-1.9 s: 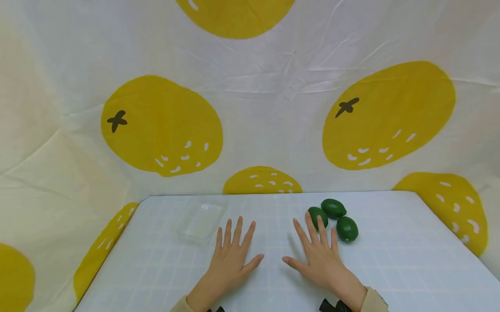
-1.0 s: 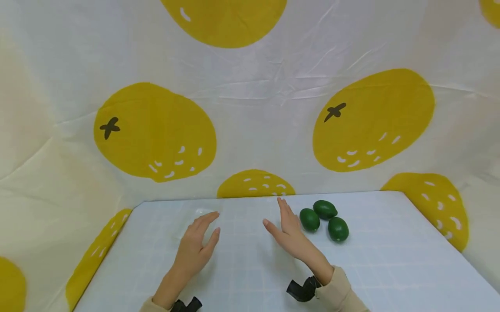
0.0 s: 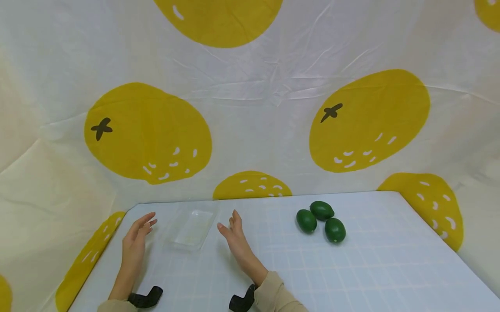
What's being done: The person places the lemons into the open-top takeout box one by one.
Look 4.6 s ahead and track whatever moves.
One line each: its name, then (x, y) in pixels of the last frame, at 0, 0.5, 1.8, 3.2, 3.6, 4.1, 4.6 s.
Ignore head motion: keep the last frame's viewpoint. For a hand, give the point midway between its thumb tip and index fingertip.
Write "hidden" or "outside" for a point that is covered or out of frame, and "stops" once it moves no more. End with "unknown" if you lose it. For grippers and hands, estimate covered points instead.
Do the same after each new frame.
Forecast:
clear plastic takeout box: (192, 227) (192, 227) (201, 225) (207, 228) (212, 230) (219, 230) (228, 230)
left hand: (146, 219) (155, 227) (172, 232) (181, 237) (188, 238) (196, 240) (206, 241)
right hand: (226, 218) (216, 231) (208, 240) (218, 241) (225, 243) (234, 243) (244, 245)

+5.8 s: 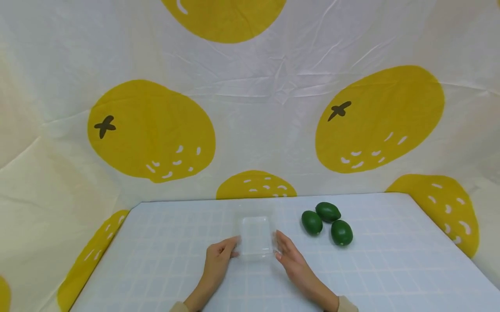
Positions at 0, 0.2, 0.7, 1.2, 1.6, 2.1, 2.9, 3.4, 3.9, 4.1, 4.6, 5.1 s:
clear plastic takeout box: (255, 233) (260, 231) (269, 231) stops
left hand: (236, 243) (241, 242) (249, 240) (251, 238) (248, 237) (251, 238) (256, 243) stops
right hand: (276, 245) (281, 245) (289, 243) (291, 242) (293, 240) (303, 239) (303, 224) (304, 223) (300, 225) (301, 224) (299, 227) (305, 225)

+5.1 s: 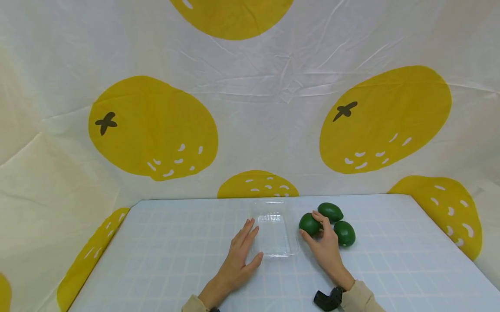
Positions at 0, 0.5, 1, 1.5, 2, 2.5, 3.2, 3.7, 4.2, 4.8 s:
green lemon: (309, 224) (309, 216) (288, 206) (267, 214) (266, 218) stops
right hand: (307, 226) (307, 215) (287, 204) (263, 210) (262, 217) stops

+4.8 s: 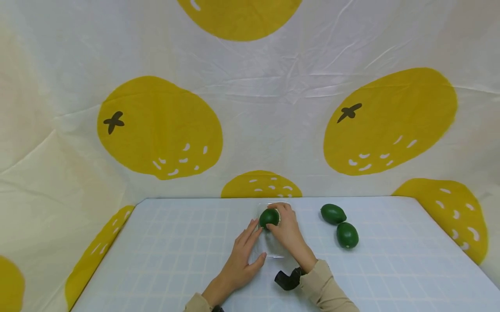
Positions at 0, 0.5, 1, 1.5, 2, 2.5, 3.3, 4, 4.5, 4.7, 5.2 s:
green lemon: (347, 235) (347, 235) (347, 235) (347, 235) (347, 235) (345, 236) (336, 240) (332, 241) (334, 234) (334, 230) (324, 217)
right hand: (268, 218) (288, 211) (321, 209) (350, 216) (350, 225) (347, 228) (334, 237) (330, 241) (330, 236) (331, 231) (322, 218)

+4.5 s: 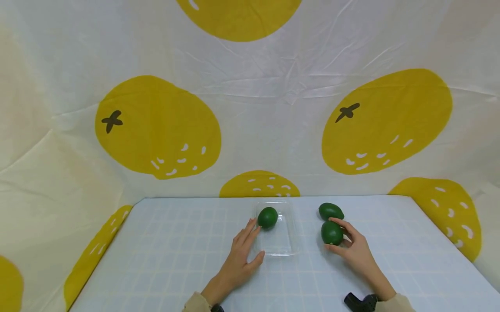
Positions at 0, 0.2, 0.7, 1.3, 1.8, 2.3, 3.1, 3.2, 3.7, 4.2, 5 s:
green lemon: (332, 233) (332, 229) (323, 216) (296, 214) (284, 224) (283, 229) stops
right hand: (328, 235) (329, 230) (320, 217) (292, 216) (280, 227) (279, 232) (274, 237) stops

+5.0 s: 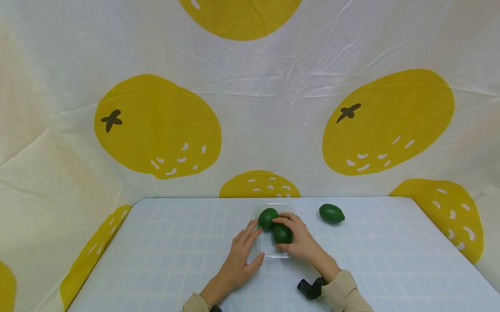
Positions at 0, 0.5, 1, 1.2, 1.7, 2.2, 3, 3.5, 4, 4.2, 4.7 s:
right hand: (274, 236) (274, 232) (283, 224) (289, 220) (312, 212) (328, 217) (334, 216) (335, 215) (332, 217) stops

